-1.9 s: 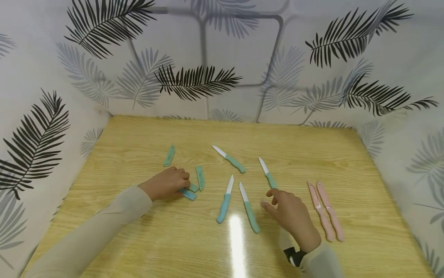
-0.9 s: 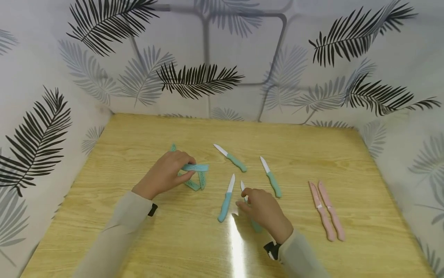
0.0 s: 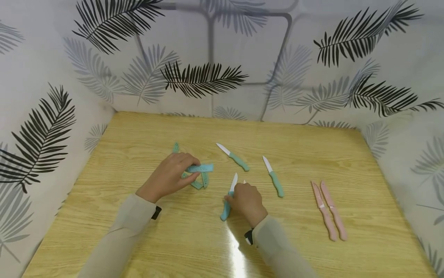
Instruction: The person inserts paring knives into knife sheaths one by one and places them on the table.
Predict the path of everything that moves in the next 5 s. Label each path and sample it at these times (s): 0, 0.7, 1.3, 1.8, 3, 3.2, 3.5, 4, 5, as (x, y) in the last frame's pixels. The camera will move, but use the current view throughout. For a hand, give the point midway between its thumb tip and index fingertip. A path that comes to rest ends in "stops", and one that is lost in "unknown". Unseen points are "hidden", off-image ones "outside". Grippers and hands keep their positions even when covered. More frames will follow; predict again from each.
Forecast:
blue knife sheath: (200, 168) (198, 174) (198, 176) (197, 174) (197, 174) (198, 175) (200, 174) (199, 176) (202, 180)
blue paring knife: (229, 198) (231, 197) (231, 196) (230, 195) (238, 193) stops
left hand: (202, 167) (201, 173) (200, 174) (199, 172) (199, 170) (200, 171) (201, 172) (201, 173) (202, 177)

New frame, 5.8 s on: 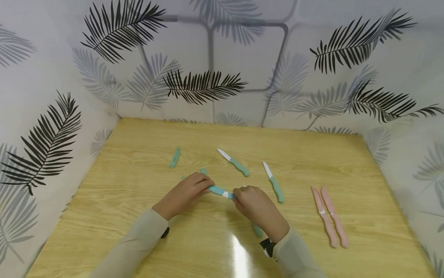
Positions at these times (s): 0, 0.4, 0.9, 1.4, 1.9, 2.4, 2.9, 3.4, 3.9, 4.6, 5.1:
blue knife sheath: (214, 189) (217, 188) (218, 189) (215, 188) (234, 184) (299, 183) (347, 198) (340, 199) (338, 197) stops
blue paring knife: (233, 197) (235, 195) (232, 195) (230, 195) (250, 195) (314, 200) (356, 216) (349, 215) (346, 214) stops
left hand: (214, 185) (216, 185) (217, 185) (213, 184) (210, 174) (202, 178) (202, 181) (201, 181) (198, 181) (195, 185) (189, 172)
right hand: (235, 196) (237, 195) (236, 195) (233, 195) (249, 193) (307, 197) (345, 213) (342, 213) (338, 212) (333, 204) (317, 202)

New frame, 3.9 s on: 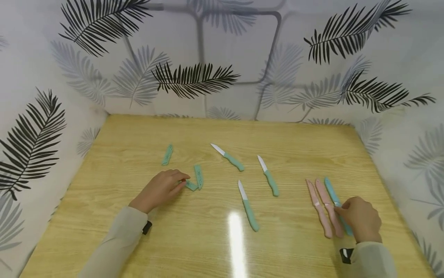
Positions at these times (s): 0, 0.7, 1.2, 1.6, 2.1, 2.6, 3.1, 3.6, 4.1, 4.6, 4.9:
green knife sheath: (189, 185) (189, 185) (189, 185) (189, 183) (189, 183) (187, 174) (187, 164) (192, 170) (193, 177) (194, 181) (194, 182)
left hand: (192, 178) (189, 182) (182, 169) (192, 179) (193, 181) (191, 172) (192, 163) (196, 170) (197, 176) (198, 179) (198, 181)
right hand: (331, 203) (326, 196) (311, 194) (287, 195) (272, 200) (269, 198) (264, 197) (260, 195) (250, 198) (246, 204) (247, 204)

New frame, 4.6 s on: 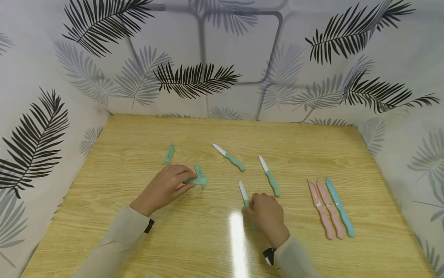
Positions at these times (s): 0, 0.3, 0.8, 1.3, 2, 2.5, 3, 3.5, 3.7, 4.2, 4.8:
green knife sheath: (195, 181) (195, 182) (193, 184) (193, 183) (194, 184) (197, 185) (199, 188) (203, 190) (203, 191) (209, 196) (213, 198)
green paring knife: (248, 205) (248, 205) (252, 206) (254, 203) (244, 201) (236, 203) (235, 202) (234, 202) (234, 202) (230, 203) (229, 205)
left hand: (199, 179) (199, 181) (197, 181) (197, 181) (198, 181) (200, 183) (201, 184) (204, 186) (205, 187) (210, 191) (214, 193)
right hand: (247, 204) (248, 204) (251, 204) (253, 201) (243, 198) (236, 200) (235, 199) (233, 199) (233, 199) (231, 200) (230, 203)

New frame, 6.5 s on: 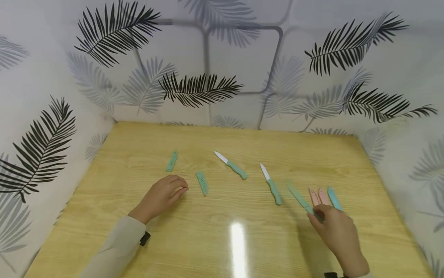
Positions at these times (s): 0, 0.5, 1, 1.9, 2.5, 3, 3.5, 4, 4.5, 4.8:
green knife sheath: (297, 195) (357, 198) (353, 199) (348, 198) (346, 198) (346, 199) (342, 198) stops
green paring knife: (312, 212) (368, 216) (364, 217) (357, 214) (356, 214) (355, 214) (351, 216) stops
green knife sheath: (172, 161) (172, 161) (172, 161) (172, 161) (172, 161) (172, 161) (172, 161) (170, 162) (168, 166) (167, 169)
left hand: (192, 186) (188, 186) (186, 188) (188, 191) (188, 192) (185, 190) (173, 161) (176, 162) (176, 166) (175, 170)
right hand: (304, 208) (356, 214) (352, 212) (349, 216) (346, 214) (345, 210) (334, 201) (323, 197) (316, 201) (311, 202)

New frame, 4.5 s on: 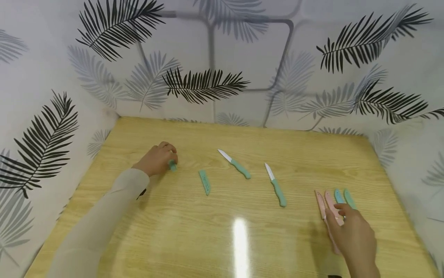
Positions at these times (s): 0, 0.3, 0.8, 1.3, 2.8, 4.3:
green knife sheath: (171, 163) (170, 167) (171, 166) (171, 162) (184, 181) (187, 184)
left hand: (179, 164) (178, 167) (178, 164) (177, 161) (190, 178) (192, 181)
right hand: (322, 204) (317, 204) (313, 205) (304, 205) (271, 181) (271, 180)

